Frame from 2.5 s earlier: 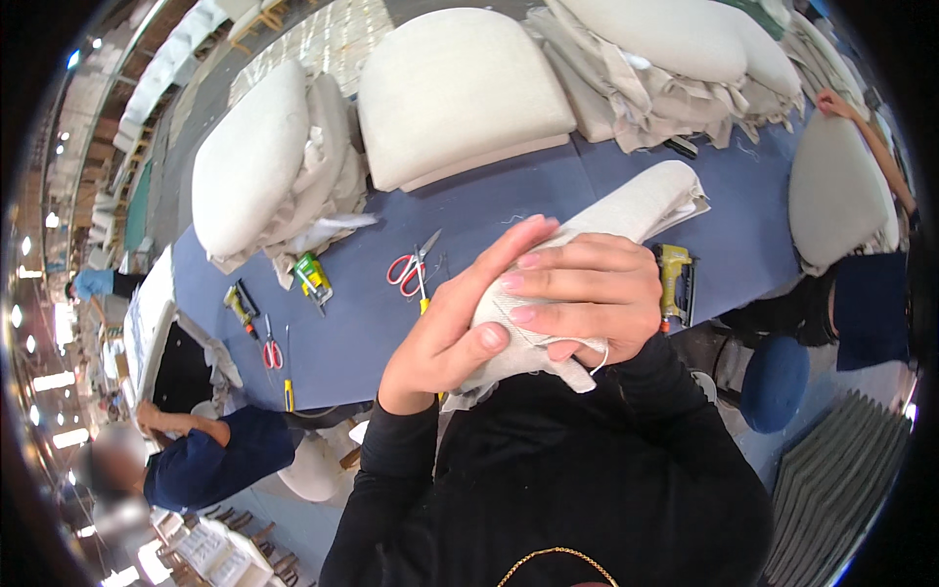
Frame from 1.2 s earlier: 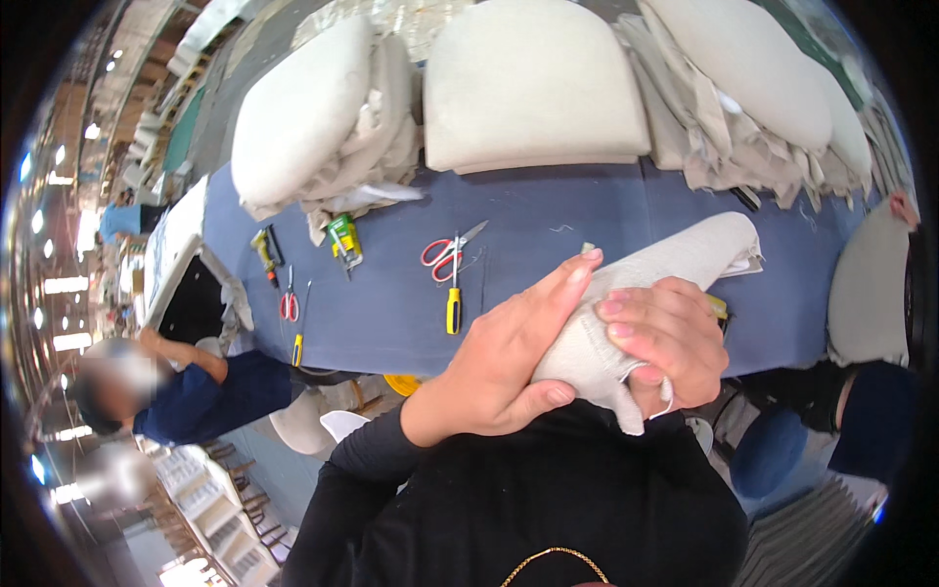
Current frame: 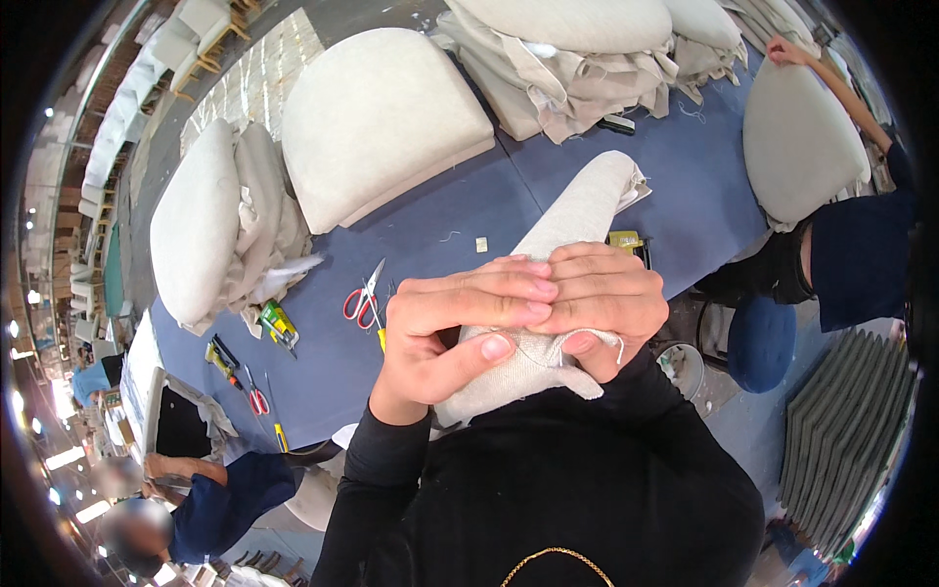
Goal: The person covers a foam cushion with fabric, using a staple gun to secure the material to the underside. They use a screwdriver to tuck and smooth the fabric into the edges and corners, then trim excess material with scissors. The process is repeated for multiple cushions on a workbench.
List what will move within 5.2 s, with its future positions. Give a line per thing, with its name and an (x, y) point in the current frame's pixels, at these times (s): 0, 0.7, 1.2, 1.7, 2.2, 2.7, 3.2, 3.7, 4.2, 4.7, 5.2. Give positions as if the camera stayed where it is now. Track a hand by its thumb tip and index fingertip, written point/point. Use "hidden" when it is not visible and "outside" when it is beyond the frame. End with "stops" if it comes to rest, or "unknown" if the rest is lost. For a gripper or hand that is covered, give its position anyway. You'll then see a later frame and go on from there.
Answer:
beige seat cushion with loose fabric cover and black underside: (550, 264) (563, 263) (467, 314) (507, 374) (459, 382) (445, 375) (491, 340) (457, 340) (447, 335) (365, 329) (382, 305)
small flat cream-colored block: (481, 244) (481, 244) (481, 244) (481, 244) (549, 230) (615, 219) (514, 431) (416, 429) (378, 403) (525, 303) hidden
left hand: (509, 352)/(535, 307) (553, 362)/(508, 271) (384, 469)/(334, 396) (410, 521)/(409, 502) (422, 515)/(385, 494) (512, 444)/(448, 382) (539, 415)/(498, 351) (538, 413)/(487, 349) (521, 409)/(465, 347) (360, 344)/(321, 316) (341, 306)/(322, 292)
right hand: (543, 350)/(535, 313) (549, 348)/(536, 314) (504, 401)/(486, 399) (560, 246)/(536, 245) (492, 242)/(478, 238) (608, 215)/(600, 222) (610, 363)/(632, 378) (531, 382)/(593, 388) (503, 380)/(567, 387) (542, 279)/(558, 302) (609, 268)/(619, 246)

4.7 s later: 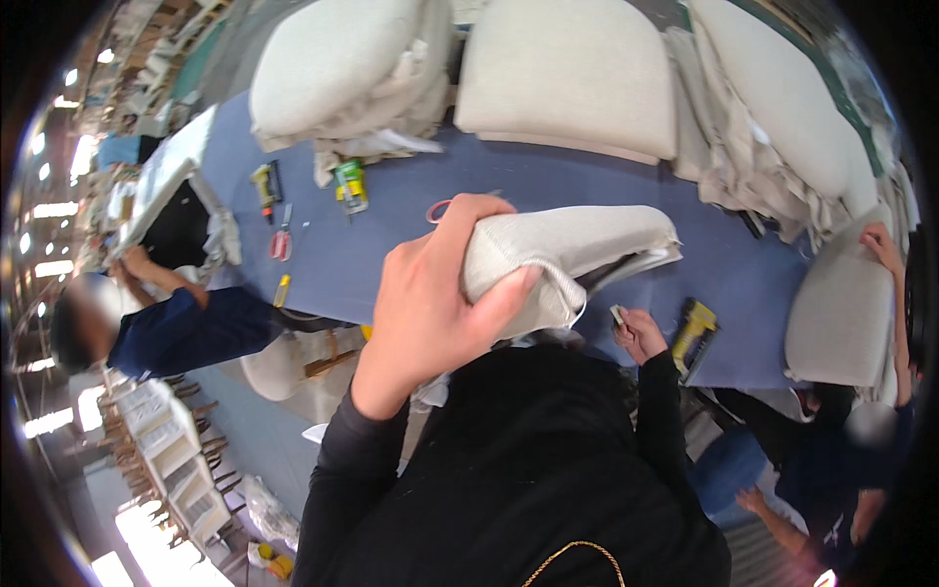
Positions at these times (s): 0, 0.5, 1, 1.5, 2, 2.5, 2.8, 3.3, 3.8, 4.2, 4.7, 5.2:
beige seat cushion with loose fabric cover and black underside: (550, 264) (567, 250) (571, 257) (588, 273) (603, 244) (601, 245) (605, 247) (607, 256) (558, 329) (594, 376) (593, 367) (618, 380)
yellow pneumatic staple gun: (693, 333) (696, 334) (697, 327) (724, 368) (663, 403) (652, 410) (659, 414) (653, 420) (698, 336) (709, 351) stops
left hand: (535, 276)/(507, 219) (529, 223)/(507, 194) (554, 219)/(517, 191) (583, 229)/(541, 195) (557, 247)/(550, 201) (543, 251)/(555, 206) (548, 252)/(554, 207) (537, 257)/(552, 215) (559, 366)/(519, 288) (578, 457)/(604, 330) (527, 447)/(547, 375) (630, 492)/(709, 386)
right hand: (632, 302)/(631, 330) (673, 327)/(693, 316) (688, 332)/(714, 327) (670, 363)/(679, 323) (615, 380)/(659, 318) (616, 371)/(652, 319) (619, 372)/(654, 319) (618, 368)/(645, 319) (683, 345)/(705, 326) (710, 299)/(718, 267) (689, 291)/(625, 282) (640, 368)/(621, 316)

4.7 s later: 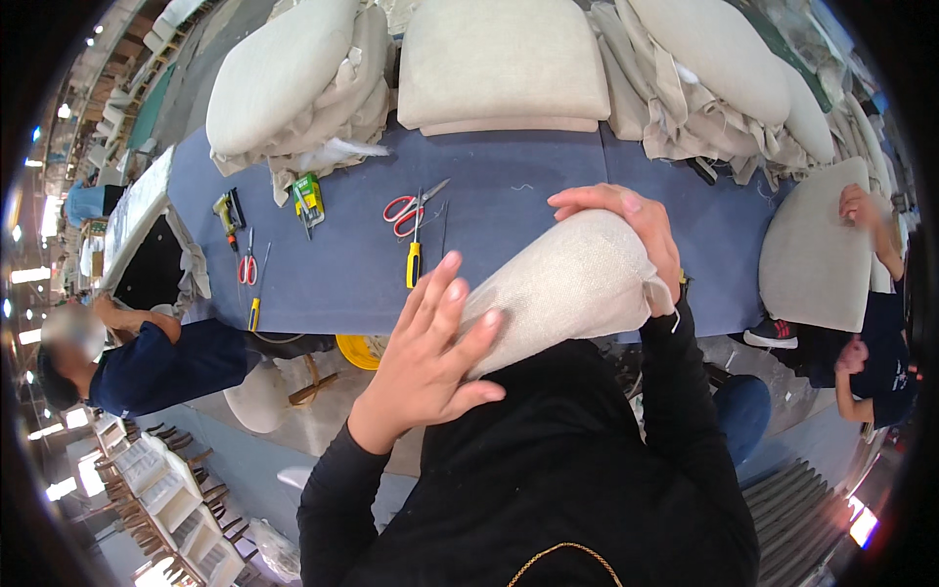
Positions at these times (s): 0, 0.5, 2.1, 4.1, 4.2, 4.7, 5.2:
beige seat cushion with loose fabric cover and black underside: (550, 293) (577, 298) (530, 338) (562, 301) (569, 287) (617, 286) (582, 267)
yellow-handled screwdriver: (415, 247) (415, 247) (415, 247) (415, 247) (415, 247) (424, 250) (359, 229)
left hand: (503, 397)/(505, 312) (622, 412)/(664, 254) outside (179, 572)/(111, 491) (196, 364)/(190, 286) (428, 261)/(414, 255) (385, 235)/(385, 231)
right hand: (628, 197)/(565, 210) (595, 275)/(564, 232) (626, 380)/(603, 230) (609, 348)/(628, 247) (596, 342)/(632, 245) (602, 352)/(701, 286) (648, 303)/(706, 236)

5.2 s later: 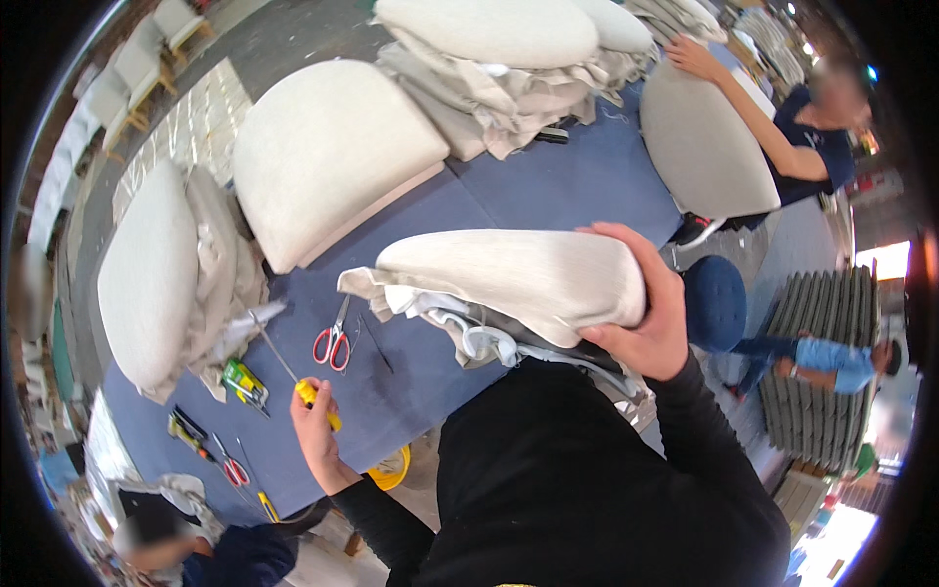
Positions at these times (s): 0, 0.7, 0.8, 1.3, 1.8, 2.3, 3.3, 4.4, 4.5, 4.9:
beige seat cushion with loose fabric cover and black underside: (506, 293) (519, 243) (512, 237) (506, 244) (504, 368) stops
yellow-handled screwdriver: (305, 390) (394, 294) (426, 322) (447, 376) (345, 342) (401, 284) (331, 216) (302, 147) (329, 205) (357, 386)
beige upholstered seat cushion: (335, 154) (335, 154) (335, 154) (335, 154) (335, 154) (335, 154) (315, 140) (327, 133) (334, 151) (334, 151)
left hand: (329, 381)/(326, 376) (421, 293)/(419, 295) (450, 319)/(447, 316) (467, 372)/(467, 361) (366, 325)/(357, 311) (427, 283)/(418, 282) (344, 214)/(311, 177) (324, 155)/(305, 156) (347, 204)/(336, 209) (366, 379)/(358, 376)
right hand: (590, 325)/(602, 226) (614, 135)/(610, 115) (601, 126)/(601, 109) (582, 157)/(587, 121) (562, 269)/(520, 266) (492, 70)/(487, 80) (415, 103)/(408, 115) (451, 155)/(445, 156) (473, 154)/(474, 159) (434, 204)/(430, 207)

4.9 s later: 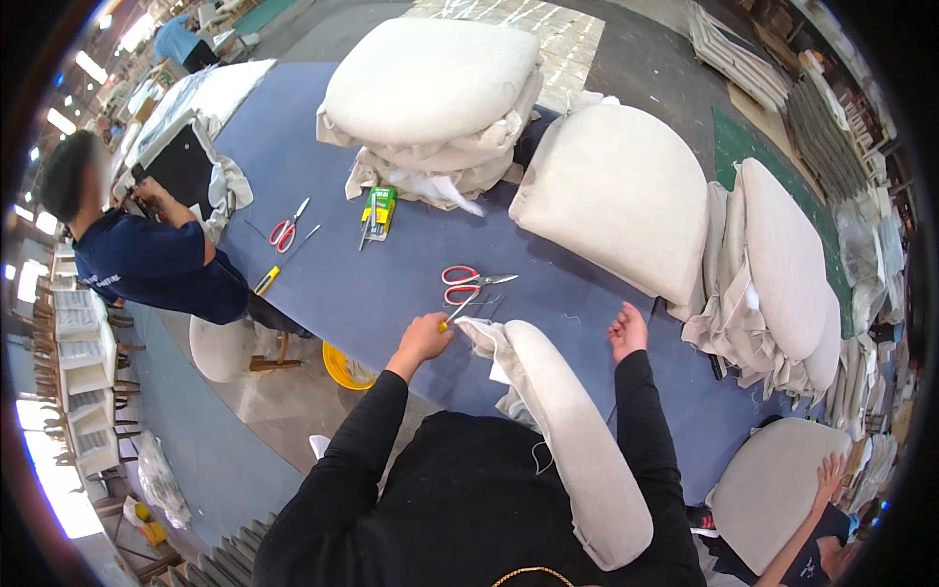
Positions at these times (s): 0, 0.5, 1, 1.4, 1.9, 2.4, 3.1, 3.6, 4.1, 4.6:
beige seat cushion with loose fabric cover and black underside: (565, 433) (565, 433) (565, 433) (565, 433) (565, 433) (565, 433) (565, 433) (574, 417) (624, 418) (617, 404)
yellow-handled screwdriver: (445, 324) (467, 307) (462, 296) (462, 296) (465, 294) (467, 273) (725, 430) (732, 347) (660, 430) (641, 454)
wad of white fiber stuffing: (455, 197) (455, 197) (462, 204) (448, 197) (559, 300) (727, 412) (763, 446) (750, 475) (727, 515) (729, 482)
small tuft of white fiber stuffing: hidden hidden hidden hidden hidden hidden (708, 417) (725, 341) (669, 428) (683, 457)
left hand: (454, 329)/(450, 319) (470, 315)/(477, 302) (466, 196)/(451, 206) (441, 185)/(429, 187) (468, 294)/(470, 281) (484, 282)/(484, 273) (707, 418)/(693, 418) (723, 338)/(724, 326) (665, 427)/(666, 415) (641, 451)/(642, 434)
right hand: (626, 306)/(622, 305) (507, 260)/(509, 251) (457, 222)/(473, 204) (453, 221)/(457, 229) (576, 298)/(565, 308) (712, 402)/(707, 391) (750, 420)/(746, 411) (633, 533)/(667, 515) (712, 474)/(719, 477) (698, 446)/(715, 442)

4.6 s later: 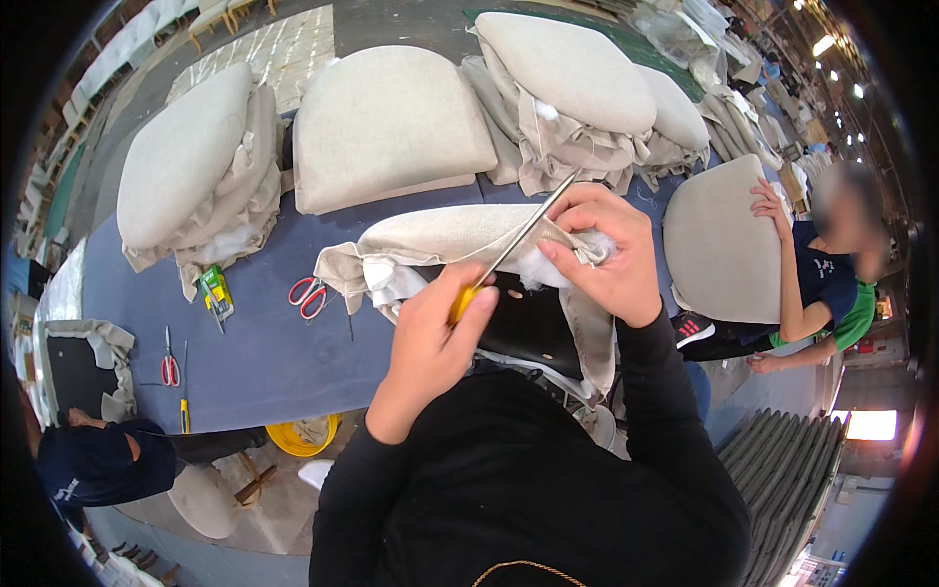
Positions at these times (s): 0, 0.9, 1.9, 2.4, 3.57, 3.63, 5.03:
beige seat cushion with loose fabric cover and black underside: (491, 286) (490, 284) (483, 282) (480, 310) (449, 390) (450, 392) (450, 382)
yellow-handled screwdriver: (468, 295) (456, 321) (463, 316) (464, 339) (442, 425) (441, 428) (441, 403)
wad of white fiber stuffing: (594, 247) (608, 240) (606, 216) (615, 255) (610, 345) stops
left hand: (497, 297)/(484, 282) (469, 322)/(463, 303) (467, 320)/(464, 311) (458, 348)/(458, 340) (431, 441)/(435, 429) (428, 445)/(429, 434) (438, 418)/(434, 411)
right hand: (545, 248)/(559, 229) (558, 255)/(560, 238) (563, 217)/(560, 207) (578, 324)/(539, 226) (557, 404)/(526, 313) (556, 407)/(522, 318) (551, 392)/(569, 314)

